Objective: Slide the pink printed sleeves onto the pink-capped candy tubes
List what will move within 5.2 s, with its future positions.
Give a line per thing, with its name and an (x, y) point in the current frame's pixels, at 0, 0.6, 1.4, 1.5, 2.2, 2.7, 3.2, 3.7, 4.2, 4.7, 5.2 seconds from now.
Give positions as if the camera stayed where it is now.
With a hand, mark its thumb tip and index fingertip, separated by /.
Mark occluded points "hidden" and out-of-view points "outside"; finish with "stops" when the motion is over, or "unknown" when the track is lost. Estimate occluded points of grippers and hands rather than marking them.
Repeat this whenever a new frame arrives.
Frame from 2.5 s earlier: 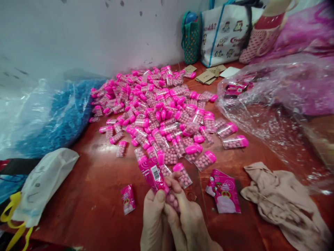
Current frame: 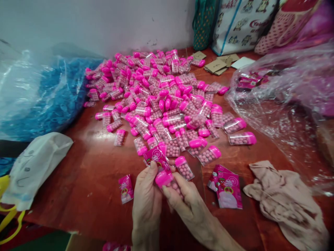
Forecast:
pink printed sleeve: (157, 156) (153, 158) (163, 174) (163, 176) (155, 176) (159, 188) (161, 187) (158, 194) (156, 202) (154, 196) (159, 200)
pink-capped clear candy tube: (170, 183) (171, 186) (170, 191) stops
left hand: (158, 162)/(165, 164) (154, 164)/(153, 167) (165, 184)/(165, 185) (164, 185)/(163, 186) (157, 185)/(157, 186) (147, 182)/(147, 181) (153, 187)/(153, 182) (156, 191)/(153, 186) (157, 197)/(155, 189) (158, 193)/(153, 184) (161, 197)/(159, 187)
right hand: (168, 192)/(164, 186) (180, 204)/(171, 192) (172, 185)/(172, 197) (172, 186)/(170, 197) (164, 195)/(167, 192) (170, 188)/(173, 197) (170, 182)/(170, 186) (169, 185)/(167, 191) (164, 191)/(160, 197) (161, 195)/(162, 192) (175, 186)/(167, 189)

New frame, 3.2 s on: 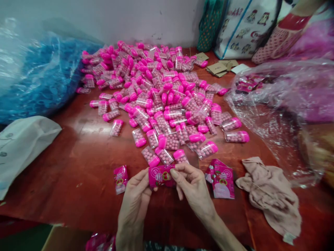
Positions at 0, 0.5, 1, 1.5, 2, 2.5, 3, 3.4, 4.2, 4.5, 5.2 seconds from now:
pink printed sleeve: (162, 176) (158, 182) (156, 191) (154, 185) (159, 188) (162, 194) (143, 191) (148, 194) (154, 191) (157, 193) (157, 193)
pink-capped clear candy tube: (171, 180) (171, 180) (171, 180) (171, 180) (171, 180) (171, 180) (175, 182) (174, 184) (179, 186) (182, 187) (183, 191)
left hand: (154, 175)/(153, 172) (155, 180)/(153, 175) (156, 186)/(154, 178) (157, 183)/(152, 174) (160, 186)/(158, 177) (161, 193)/(162, 182) (144, 188)/(143, 181) (149, 190)/(148, 183) (154, 190)/(156, 180) (160, 191)/(163, 182) (166, 187)/(168, 183)
right hand: (172, 170)/(171, 175) (170, 174)/(167, 180) (165, 179)/(161, 186) (162, 183)/(162, 181) (176, 174)/(168, 178) (170, 181)/(168, 179) (180, 187)/(177, 183) (179, 191)/(176, 189) (176, 187)/(171, 174) (175, 190)/(170, 183) (176, 198)/(170, 187)

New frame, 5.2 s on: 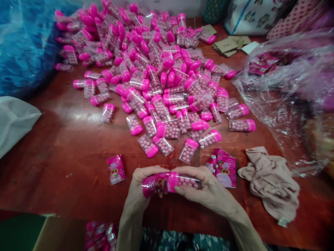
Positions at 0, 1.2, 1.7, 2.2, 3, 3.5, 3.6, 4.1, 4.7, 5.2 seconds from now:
pink printed sleeve: (156, 185) (157, 159) (165, 158) (160, 157) (166, 157) (168, 151) (168, 152) (165, 148) (170, 148) (171, 146)
pink-capped clear candy tube: (184, 183) (182, 172) (186, 173) (185, 174) (184, 175) (184, 168) (185, 169) (181, 166) stops
left hand: (166, 178)/(168, 174) (173, 167)/(173, 166) (181, 170)/(181, 171) (175, 164)/(181, 156) (187, 170)/(194, 167) (172, 158)/(187, 155) (177, 159)/(192, 159) (169, 158)/(180, 151) (170, 161)/(180, 158) (174, 160)/(183, 157)
right hand: (176, 190)/(170, 179) (173, 177)/(176, 175) (179, 180)/(174, 175) unknown

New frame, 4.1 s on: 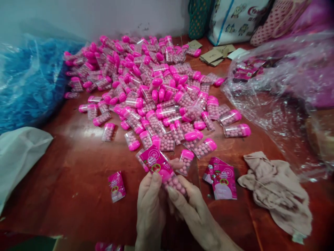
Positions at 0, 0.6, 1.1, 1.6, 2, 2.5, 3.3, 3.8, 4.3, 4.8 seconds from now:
pink printed sleeve: (157, 163) (161, 163) (164, 161) (168, 158) (164, 160) (168, 158) (194, 170) (202, 162) (201, 161) (192, 153)
pink-capped clear candy tube: (173, 181) (174, 182) (175, 181) (175, 180) (173, 178) (172, 175) (177, 188) (184, 184) (185, 182) (179, 174)
left hand: (161, 173)/(172, 165) (161, 177)/(172, 172) (165, 175)/(176, 170) (166, 174)/(174, 167) (163, 168)/(169, 168) (168, 174)/(171, 167) (183, 190)/(188, 184) (188, 192)/(195, 192) (189, 187)/(196, 183) (179, 179)/(185, 189)
right hand: (169, 190)/(166, 197) (171, 187)/(172, 200) (173, 185)/(173, 190) (175, 179)/(176, 196) (172, 184)/(170, 183) (175, 182)/(173, 184) (176, 178)/(177, 182) (183, 171)/(185, 178) (183, 168)/(179, 170) (190, 169)/(185, 175)

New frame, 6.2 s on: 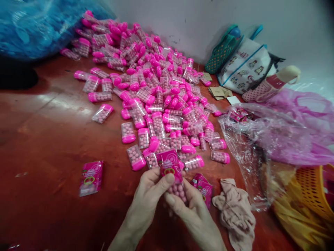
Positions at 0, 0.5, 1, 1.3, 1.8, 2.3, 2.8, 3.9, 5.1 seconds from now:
pink printed sleeve: (170, 166) (165, 169) (161, 165) (164, 161) (159, 159) (172, 159) (180, 160) (181, 162) (187, 168)
pink-capped clear candy tube: (176, 189) (176, 193) (172, 190) (173, 181) (171, 178) (162, 175) (165, 175) (168, 176) (174, 179)
left hand: (175, 174)/(180, 172) (170, 176)/(177, 173) (175, 177)/(180, 176) (167, 174)/(174, 172) (167, 177)/(172, 170) (165, 179)/(169, 176) (169, 181)/(173, 186) (174, 180)/(175, 189) (171, 177)/(176, 180)
right hand: (170, 192)/(165, 185) (169, 193)/(167, 178) (164, 193)/(161, 175) (167, 186)/(164, 179) (171, 194)/(173, 178) (170, 174)/(172, 170) (170, 177)/(169, 172) (174, 175)/(172, 174) (172, 178)/(169, 177)

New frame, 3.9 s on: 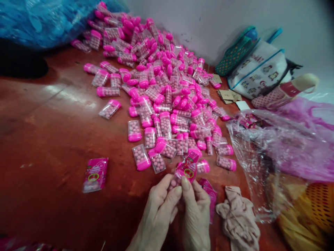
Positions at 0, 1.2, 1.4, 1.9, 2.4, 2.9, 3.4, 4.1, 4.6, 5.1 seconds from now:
pink printed sleeve: (188, 166) (195, 174) (191, 167) (167, 166) (173, 166) (161, 163) (161, 162) (171, 167) (172, 165) (173, 172)
pink-capped clear candy tube: (176, 181) (181, 184) (179, 180) (173, 185) (178, 190) (169, 184) (171, 180) (171, 180) (171, 182) (173, 187)
left hand: (183, 186)/(182, 195) (178, 182)/(182, 184) (169, 175)/(173, 174) (170, 174)/(173, 168) (180, 175)/(185, 177) (169, 168)/(175, 168) (170, 176)/(176, 175) (172, 178)/(174, 173) (164, 172)/(161, 165) (172, 178)/(177, 185)
right hand: (181, 179)/(178, 178) (179, 182)/(175, 181) (174, 186)/(174, 175) (176, 198)/(176, 179) (174, 201)/(174, 185) (173, 197)/(172, 181) (173, 193)/(169, 182) (176, 187)/(173, 176) (169, 189)/(166, 181) (176, 191)/(169, 184)

